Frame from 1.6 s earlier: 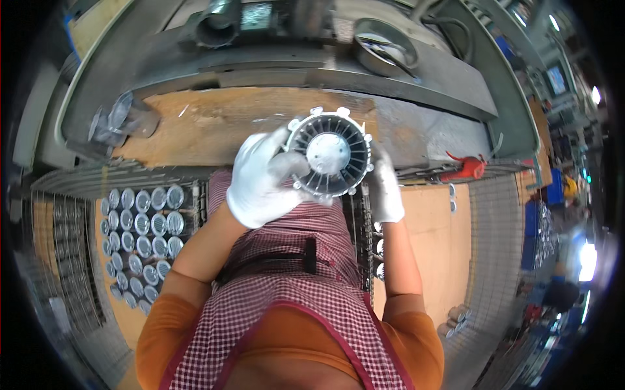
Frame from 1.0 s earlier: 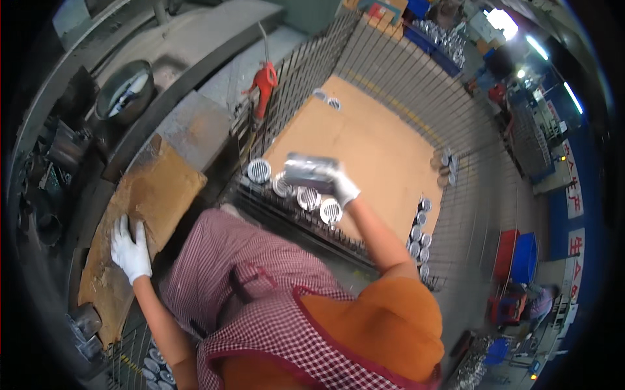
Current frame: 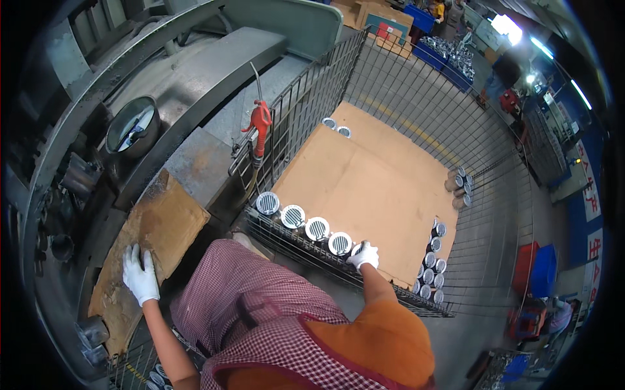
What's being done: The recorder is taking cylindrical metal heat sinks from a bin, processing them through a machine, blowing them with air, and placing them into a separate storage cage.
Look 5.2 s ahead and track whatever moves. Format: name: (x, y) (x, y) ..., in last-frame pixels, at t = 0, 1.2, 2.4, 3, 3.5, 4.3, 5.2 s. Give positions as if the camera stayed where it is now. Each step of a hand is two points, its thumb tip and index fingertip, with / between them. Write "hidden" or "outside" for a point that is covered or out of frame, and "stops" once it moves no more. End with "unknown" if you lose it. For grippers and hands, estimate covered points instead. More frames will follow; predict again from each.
left hand: (145, 255)/(134, 248) (145, 253)/(121, 244) (151, 256)/(133, 245) (143, 252)/(121, 243) (154, 258)/(135, 245) (146, 254)/(129, 247) (151, 246)/(132, 240)
right hand: (348, 261)/(365, 244) (208, 141)/(223, 146) (210, 137)/(223, 143) (210, 137)/(223, 143) (210, 137)/(222, 142) (208, 137)/(221, 142) (228, 122)/(242, 127)

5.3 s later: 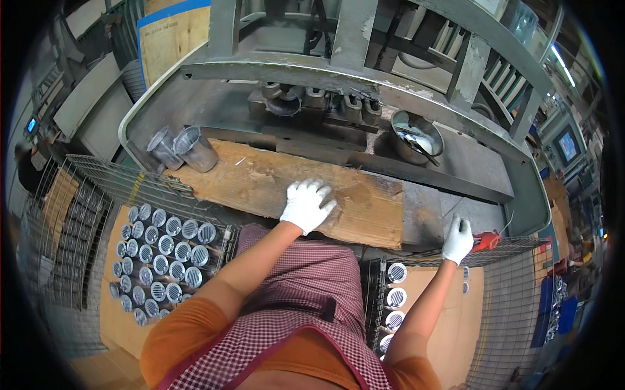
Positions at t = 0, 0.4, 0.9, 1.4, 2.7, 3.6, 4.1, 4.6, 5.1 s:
right hand: (458, 215)/(458, 226) (457, 215)/(457, 226) (458, 216)/(456, 226) (458, 215)/(456, 227) (459, 216)/(458, 226) (429, 201)/(432, 196) (349, 185)/(353, 183) (355, 156)/(359, 154) (355, 103)/(363, 101)

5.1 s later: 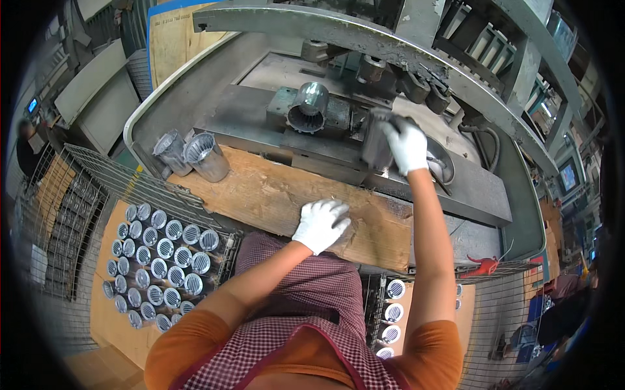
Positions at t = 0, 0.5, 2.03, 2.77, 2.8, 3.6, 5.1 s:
cylindrical metal heat sink: (379, 139) (327, 205) (333, 208) (333, 208) (333, 208) (354, 203) (343, 215)
cylindrical metal heat sink: (309, 108) (282, 97) (354, 120) stops
cylindrical metal heat sink: (207, 157) (207, 157) (227, 140) (276, 100) stops
red air blow gun: (485, 267) (485, 267) (485, 267) (485, 267) (485, 267) (487, 263) (374, 251)
left hand: (345, 221)/(342, 207) (297, 106)/(288, 111) (207, 125)/(211, 118) (290, 125)/(278, 117) (288, 127)/(277, 119) (356, 224)/(366, 194) (348, 234)/(353, 211)
right hand: (381, 126)/(389, 123) (318, 216)/(328, 201) (417, 197)/(421, 194) (464, 231)/(462, 240) (464, 232)/(461, 240) (482, 256)/(488, 261) (362, 257)/(378, 249)

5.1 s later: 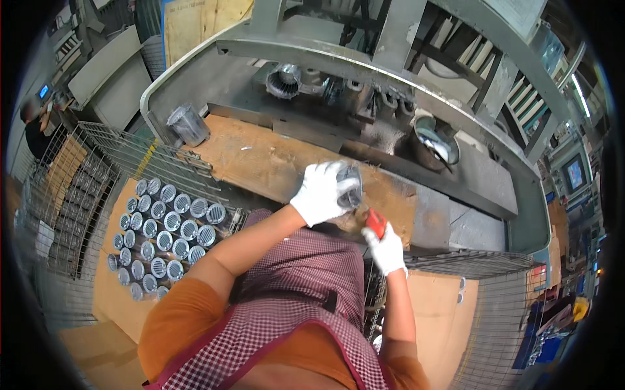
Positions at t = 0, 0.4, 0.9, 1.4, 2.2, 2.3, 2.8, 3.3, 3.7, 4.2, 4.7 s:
cylindrical metal heat sink: (346, 187) (349, 188) (348, 188) (333, 165) (336, 169) (336, 169) (336, 169) (336, 169) (335, 166) (373, 224) (391, 257)
red air blow gun: (375, 223) (375, 225) (381, 218) (510, 242) (484, 253) stops
dark-handled brush: (438, 157) (438, 157) (438, 157) (438, 157) (435, 136) (413, 112) (377, 70) (448, 117) (439, 157) (439, 157) hidden
left hand: (350, 205)/(356, 183) (349, 207)/(359, 188) (341, 205)/(352, 185) (333, 171)/(320, 149) (306, 164)/(299, 154) (307, 165)/(301, 155) (306, 165)/(301, 156) (304, 165)/(299, 154) (337, 188)/(324, 173) (354, 258)/(353, 229) (358, 262)/(383, 218)
right hand: (363, 229)/(379, 225) (364, 230)/(374, 219) (369, 228)/(380, 226) (499, 234)/(506, 240) (441, 148)/(444, 143) (423, 132)/(426, 124) (374, 75)/(380, 70) (454, 126)/(456, 123) (445, 175)/(464, 166) (401, 242)/(409, 230) (412, 276)/(401, 252)

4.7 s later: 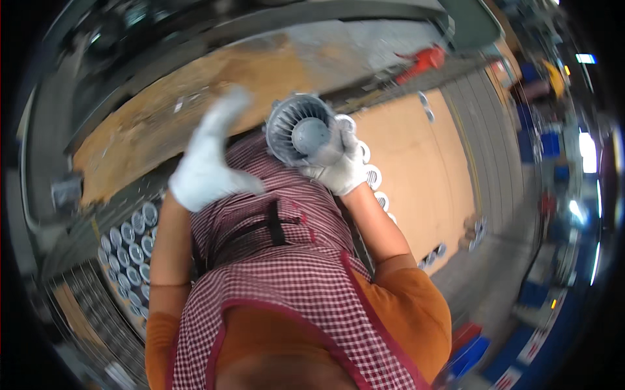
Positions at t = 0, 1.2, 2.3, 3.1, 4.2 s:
cylindrical metal heat sink: (66, 191) (66, 191) (89, 138) (121, 126) (121, 126)
cylindrical metal heat sink: hidden hidden (178, 316) (182, 309) (194, 311)
left hand: (257, 171)/(243, 101) (207, 105)/(198, 92) (100, 131)/(99, 128) (193, 290)/(186, 292) (215, 306)/(194, 303)
right hand: (344, 138)/(316, 115) (411, 146)/(425, 141) (381, 29)/(391, 31) (380, 19)/(394, 21) (379, 35)/(386, 40)

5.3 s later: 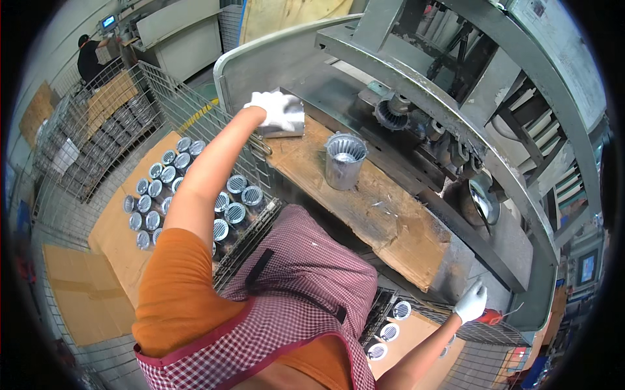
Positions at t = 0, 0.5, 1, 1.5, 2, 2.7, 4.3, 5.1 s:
left hand: (293, 131)/(297, 100) (285, 106)/(269, 98) (277, 94)/(268, 90) (277, 88)/(266, 93) (272, 92)/(269, 86) (250, 77)/(248, 72) (251, 79)/(251, 74) (249, 82)/(252, 82)
right hand: (482, 278)/(478, 288) (483, 278)/(479, 287) (486, 274)/(489, 277) (483, 273)/(486, 273) (476, 284)/(477, 286) (475, 273)/(467, 283) (476, 275)/(470, 284) (475, 278)/(479, 276)

